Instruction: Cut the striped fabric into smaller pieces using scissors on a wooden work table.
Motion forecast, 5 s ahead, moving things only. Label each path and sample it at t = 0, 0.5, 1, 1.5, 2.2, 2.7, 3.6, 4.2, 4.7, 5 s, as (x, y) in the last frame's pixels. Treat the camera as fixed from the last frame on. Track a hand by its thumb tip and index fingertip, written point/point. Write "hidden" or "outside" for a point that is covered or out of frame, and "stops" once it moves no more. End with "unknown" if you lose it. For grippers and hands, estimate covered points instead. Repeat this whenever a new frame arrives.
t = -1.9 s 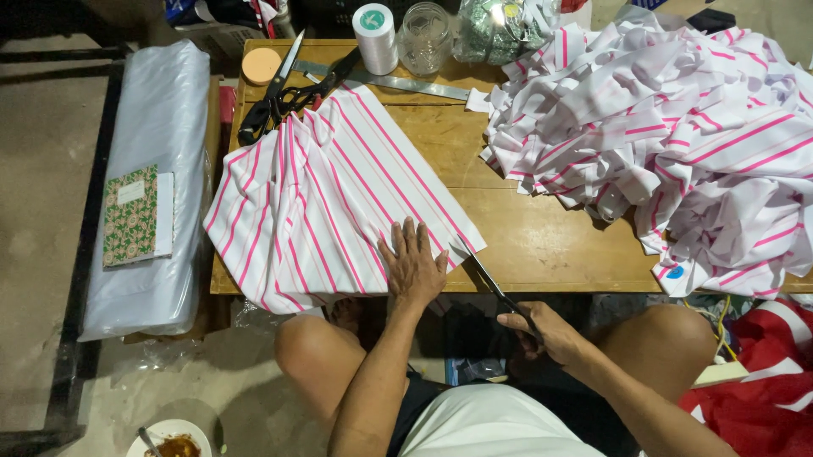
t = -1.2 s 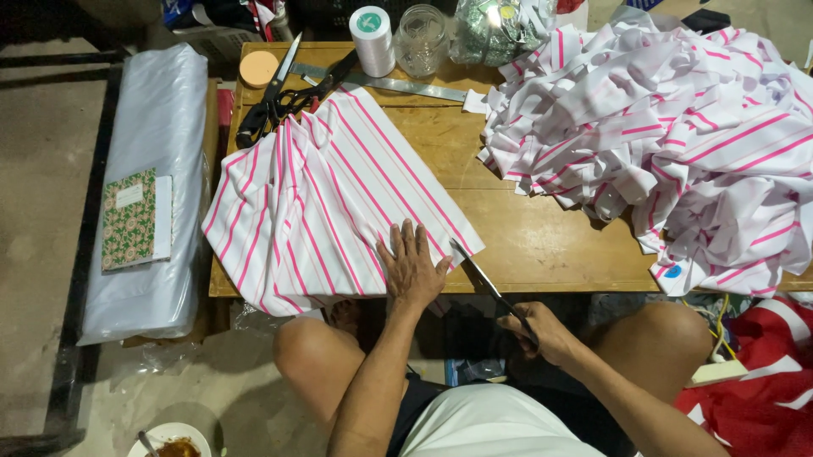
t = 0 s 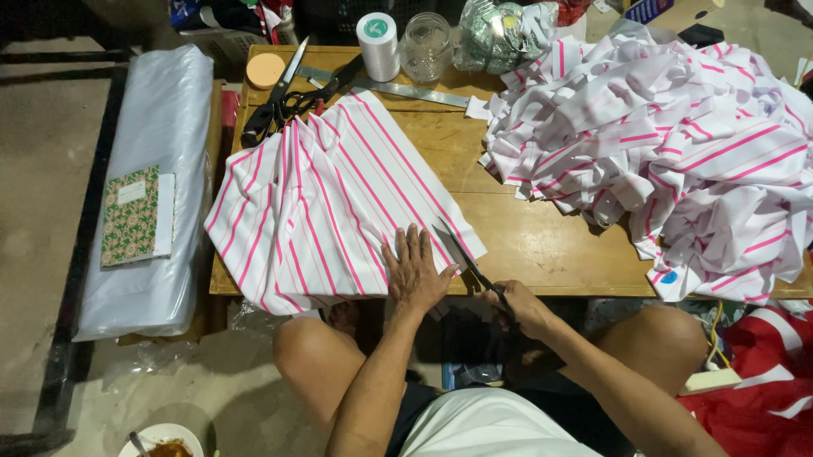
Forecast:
black-handled scissors: (481, 278) (473, 264) (470, 259) (463, 252) (449, 230) (442, 224) (437, 212) (427, 196) (421, 187) (422, 190)
left hand: (458, 267)/(425, 231) (460, 269)/(427, 232) (460, 270)/(429, 233) (460, 274)/(429, 235) (446, 287)/(431, 236) (449, 282)/(431, 241) (451, 277)/(432, 246) (452, 276)/(431, 252) (450, 278)/(432, 248) (448, 278)/(428, 241)
right hand: (475, 292)/(488, 304) (463, 281)/(478, 293) (460, 274)/(475, 287) (449, 266)/(467, 277) (437, 243)/(455, 261) (433, 235)/(450, 249) (428, 226)/(444, 239) (418, 205)/(431, 217) (409, 196)/(427, 209) (413, 201)/(427, 212)

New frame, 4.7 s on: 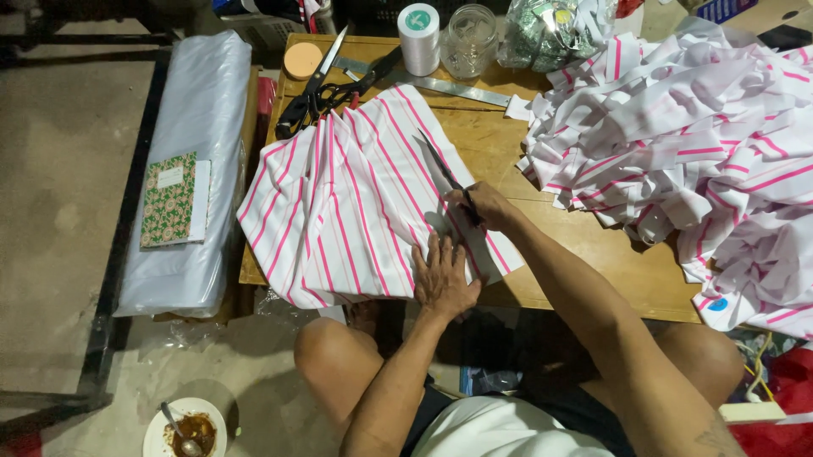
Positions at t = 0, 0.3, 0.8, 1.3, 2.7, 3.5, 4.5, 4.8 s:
black-handled scissors: (455, 185) (456, 189) (491, 243) (519, 278) (509, 276) (495, 255) (482, 235) (479, 225)
pink-striped white fabric panel: (362, 203) (364, 204) (369, 221) (384, 232) (376, 241) stops
left hand: (479, 281)/(462, 248) (476, 281)/(459, 241) (504, 324)/(488, 302) (477, 241)/(452, 185) (467, 265)/(444, 197) stops
right hand: (442, 194)/(459, 208) (445, 199)/(459, 211) (485, 262)/(499, 274) (508, 294)/(521, 305) (498, 285)/(510, 300) (483, 264)/(496, 279) (472, 242)/(486, 257) (461, 227)/(478, 244)

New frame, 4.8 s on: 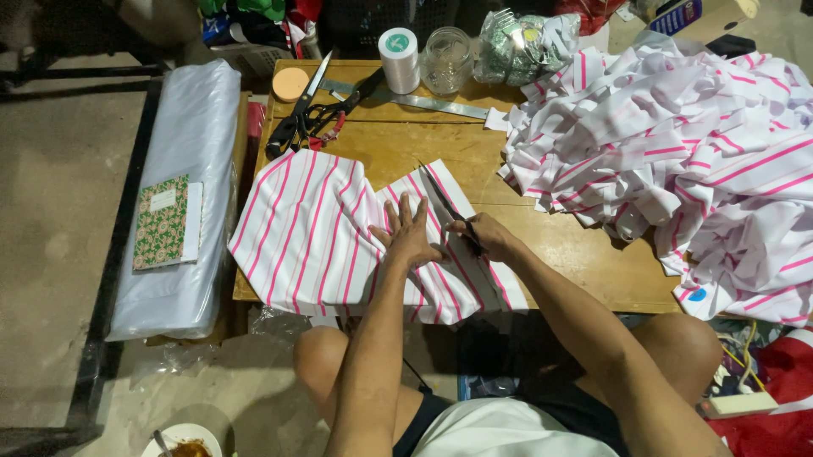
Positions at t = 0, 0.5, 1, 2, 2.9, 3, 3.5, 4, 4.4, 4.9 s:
black-handled scissors: (455, 216) (455, 216) (497, 221) (517, 224) (541, 211) stops
pink-striped white fabric panel: (353, 237) (353, 237) (345, 245) (333, 240) (326, 226) (326, 226) (329, 230) (333, 234) (347, 226) (351, 226)
narrow pink-striped fabric strip: hidden (479, 240) (479, 240) (479, 240) (487, 225) (485, 223) (553, 184) (698, 62) stops
left hand: (445, 260)/(423, 197) (447, 261)/(422, 198) (428, 247)/(405, 189) (351, 182)/(349, 178) (472, 234)/(475, 228) (467, 220)/(470, 218) (468, 244)/(461, 236) (460, 258)/(463, 255) (427, 228)/(423, 212) (390, 189)/(371, 175)
right hand: (441, 223)/(459, 239) (444, 225)/(461, 238) (486, 235)/(499, 250) (533, 268)/(540, 253) (483, 232)/(487, 226) (474, 247)/(477, 230) (549, 184)/(547, 173) (509, 226)/(503, 211) (472, 308)/(464, 272) (469, 325)/(453, 290)

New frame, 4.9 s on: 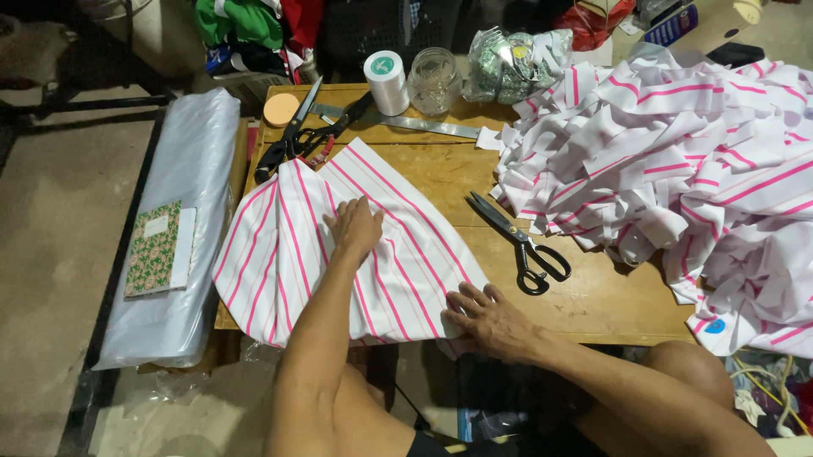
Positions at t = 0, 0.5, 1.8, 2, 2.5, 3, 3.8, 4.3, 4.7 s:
black-handled scissors: (518, 240) (518, 240) (518, 240) (518, 240) (518, 240) (495, 227) (519, 374) (496, 367) (490, 354)
pink-striped white fabric panel: (346, 249) (345, 249) (340, 253) (340, 250) (340, 245) (337, 233) (343, 236) stops
left hand: (382, 213)/(366, 199) (376, 209)/(364, 201) (396, 178)/(363, 153) (401, 172)/(378, 144) (402, 182)/(389, 156) (430, 337)/(439, 291) (460, 307)/(429, 251) stops
right hand: (461, 348)/(445, 312) (462, 344)/(451, 307) (476, 348)/(455, 306) (471, 350)/(456, 297) (500, 282)/(505, 270) (511, 256)/(524, 240) (545, 373)/(567, 396) (520, 363)/(540, 378) (514, 357)/(538, 371)

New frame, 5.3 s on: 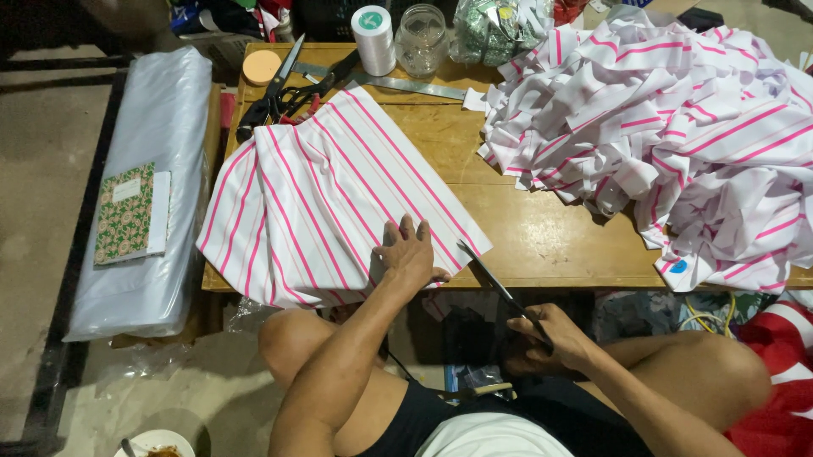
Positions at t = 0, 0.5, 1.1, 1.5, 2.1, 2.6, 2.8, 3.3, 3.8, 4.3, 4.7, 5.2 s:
black-handled scissors: (506, 294) (495, 290) (480, 281) (477, 281) (472, 273) (463, 263) (463, 260) (459, 253) (447, 241) (439, 230) (433, 223) (425, 213)
left hand: (445, 277)/(423, 225) (447, 280)/(424, 227) (448, 282)/(426, 228) (448, 283)/(426, 228) (449, 284)/(428, 228) (448, 285)/(429, 229) (448, 285)/(431, 231) (446, 284)/(432, 231) (446, 288)/(432, 233) (448, 289)/(433, 234) (449, 292)/(432, 235) (446, 291)/(432, 241)
right hand: (509, 323)/(527, 334) (491, 310)/(510, 322) (479, 299)/(499, 311) (484, 301)/(502, 313) (471, 285)/(489, 297) (463, 272)/(477, 286) (465, 272)/(480, 283) (461, 263)/(474, 276) (452, 251)/(467, 263) (441, 230)/(458, 245) (438, 234)/(455, 250) (435, 221)/(451, 235)

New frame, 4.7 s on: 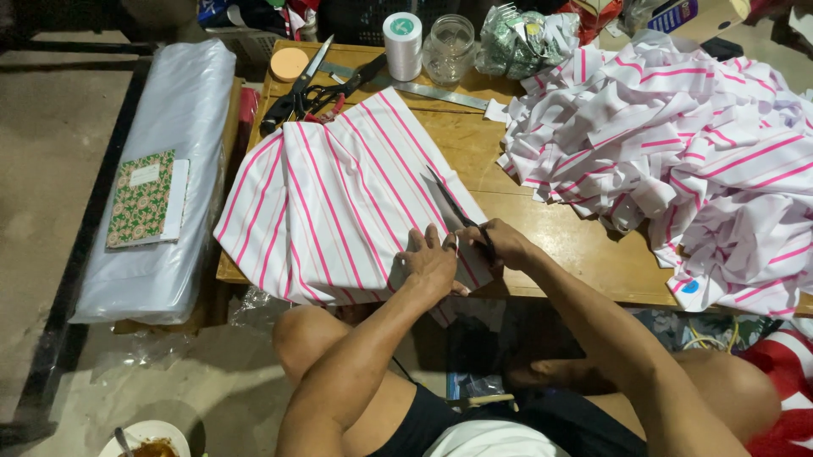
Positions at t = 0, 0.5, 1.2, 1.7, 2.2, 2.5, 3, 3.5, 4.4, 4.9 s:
black-handled scissors: (465, 221) (459, 211) (452, 200) (445, 192) (446, 190) (467, 217) (475, 236) (466, 224) (462, 214) (457, 205)
pink-striped white fabric panel: (349, 203) (351, 202) (351, 201) (350, 199) (353, 196) (368, 209) (365, 215) stops
left hand: (464, 294)/(450, 237) (461, 293)/(450, 243) (464, 294)/(453, 248) (463, 294)/(453, 247) (416, 252)/(398, 204) (425, 269)/(417, 233) (428, 244)/(410, 198) stops
right hand: (457, 236)/(473, 252) (456, 223)/(470, 237) (442, 209)/(455, 225) (441, 202)/(450, 215) (439, 202)/(450, 214) (466, 233)/(477, 245) (466, 250)/(479, 264) (458, 231)/(470, 247) (453, 226)/(466, 240) (449, 216)/(463, 231)

